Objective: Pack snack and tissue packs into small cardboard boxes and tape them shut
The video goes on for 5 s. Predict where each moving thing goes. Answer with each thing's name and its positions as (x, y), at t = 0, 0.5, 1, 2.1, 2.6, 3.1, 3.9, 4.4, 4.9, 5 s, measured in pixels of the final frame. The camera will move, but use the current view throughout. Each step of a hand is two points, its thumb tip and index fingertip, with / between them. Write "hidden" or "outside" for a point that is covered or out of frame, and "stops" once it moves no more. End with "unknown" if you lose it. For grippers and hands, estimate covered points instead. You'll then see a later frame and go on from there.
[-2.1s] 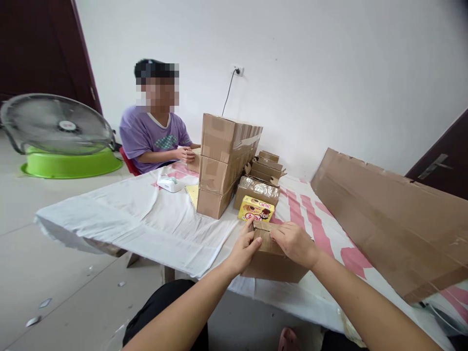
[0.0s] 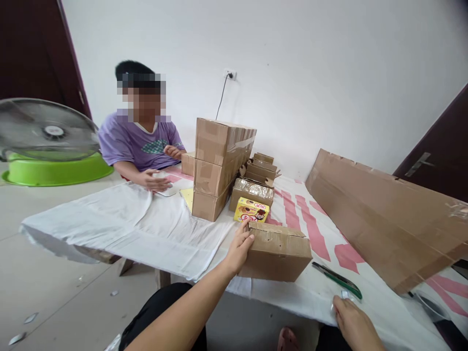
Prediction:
small cardboard box with notched flaps: (274, 253) (273, 253) (272, 258) (271, 262) (276, 259) (282, 267) (288, 288) stops
left hand: (254, 234)/(260, 241) (254, 231)/(257, 245) (255, 233)/(260, 240) (255, 235)/(260, 245) (255, 239)/(257, 252) (253, 248)/(253, 259) (262, 266)/(264, 267) (262, 266)/(264, 267) (262, 265)/(266, 265) (262, 266)/(267, 265)
right hand: (341, 305)/(336, 311) (302, 257)/(301, 259) (260, 247)/(259, 243) (260, 238)/(259, 243) (296, 240)/(297, 242) (297, 286)/(298, 285) (296, 264)/(287, 261) (290, 265)/(284, 261) (288, 261)/(284, 263) (288, 262)/(284, 263)

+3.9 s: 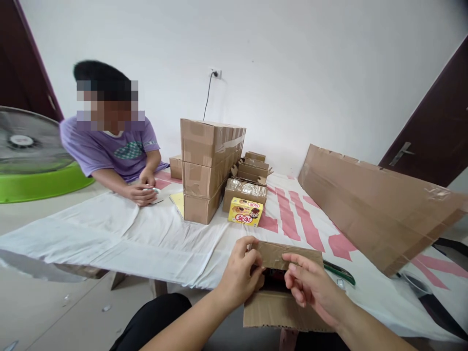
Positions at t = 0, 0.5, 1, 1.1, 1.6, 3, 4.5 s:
left hand: (257, 265)/(259, 265) (257, 264)/(259, 265) (257, 264)/(260, 263) (257, 264)/(262, 263) (260, 264)/(264, 261) (261, 263)/(270, 256) (262, 257)/(268, 249)
right hand: (289, 259)/(282, 257) (284, 260)/(279, 257) (283, 256)/(280, 259) (282, 257)/(279, 259) (285, 259)/(284, 260) (284, 255)/(282, 261) (284, 251)/(280, 256)

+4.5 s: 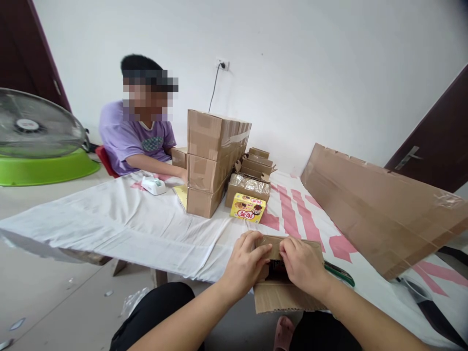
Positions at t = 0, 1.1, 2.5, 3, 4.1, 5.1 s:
small cardboard box with notched flaps: (285, 275) (280, 263) (286, 266) (285, 267) (286, 268) (287, 271)
red snack pack: hidden (281, 256) (287, 261) (286, 262) stops
left hand: (264, 254)/(271, 247) (258, 245)/(262, 236) (260, 247)/(264, 236) (260, 249)/(263, 237) (259, 249)/(264, 237) (258, 252)/(264, 244)
right hand: (287, 250)/(282, 254) (308, 272)/(312, 274) (331, 262)/(326, 257) (313, 253)/(309, 252) (314, 257)/(306, 262) (320, 245)/(322, 245)

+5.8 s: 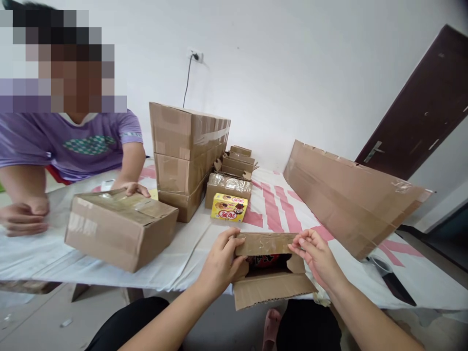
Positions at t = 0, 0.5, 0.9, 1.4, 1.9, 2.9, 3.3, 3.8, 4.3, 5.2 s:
small cardboard box with notched flaps: (269, 268) (268, 268) (273, 256) (266, 247) (257, 247) (254, 230) (254, 230) (254, 230) (254, 230) (240, 193)
red snack pack: (268, 263) (266, 260) (268, 249) (261, 244) (267, 225) (263, 258) (251, 257) (264, 201) (220, 241) (223, 212)
left hand: (238, 253)/(244, 244) (237, 249)/(241, 239) (241, 247)/(240, 240) (242, 252)/(239, 218) (227, 263)/(227, 216) (241, 261)/(238, 244) (243, 266)/(235, 242) (255, 212)/(245, 190) (206, 247)/(192, 229) (227, 220)/(224, 202)
right hand: (302, 236)/(304, 239) (286, 248)/(290, 235) (292, 225)/(297, 221) (268, 248)/(267, 240) (280, 223)/(280, 221) (273, 266)/(288, 249) (265, 273)/(267, 252) (279, 221)/(288, 202) (249, 254)/(249, 242) (249, 256)/(245, 252)

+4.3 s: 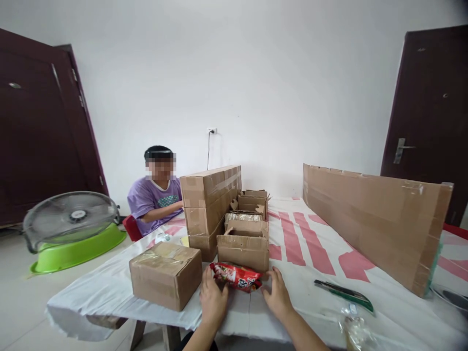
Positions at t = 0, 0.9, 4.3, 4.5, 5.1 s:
small cardboard box with notched flaps: (244, 247) (246, 226) (242, 224) stops
red snack pack: (237, 277) (241, 247) (233, 244) stops
small cardboard box with glossy tape: (166, 275) (166, 275) (270, 287) (266, 286) (267, 289)
green utility knife: (346, 294) (346, 294) (341, 291) (337, 284) (267, 265)
left hand: (224, 283)/(211, 266) (245, 255)/(240, 237) (233, 269)/(238, 251) stops
right hand: (268, 291)/(266, 277) (267, 293)/(263, 288) (334, 282)/(332, 278) (333, 290)/(327, 284) (255, 265)/(251, 260)

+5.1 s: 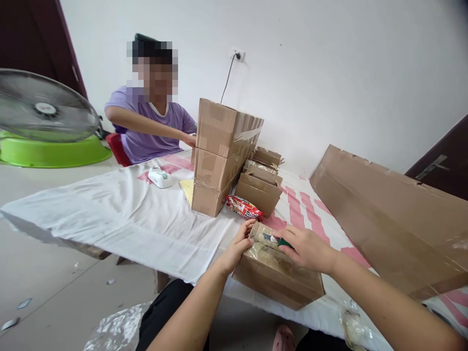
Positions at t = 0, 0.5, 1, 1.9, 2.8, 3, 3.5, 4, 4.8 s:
small cardboard box with glossy tape: (279, 267) (279, 266) (278, 264) (279, 266) (277, 263) (278, 272) (281, 272) (283, 271) (287, 272)
green utility knife: (278, 241) (269, 245) (298, 255) (339, 269) hidden hidden hidden hidden hidden
right hand: (282, 247)/(274, 238) (270, 241)/(271, 249) (306, 260)/(307, 266) (339, 273)/(336, 273) (309, 272)/(304, 259) (311, 318)/(313, 307) (305, 298)/(297, 281) (306, 285)/(299, 274) (294, 270)/(287, 266)

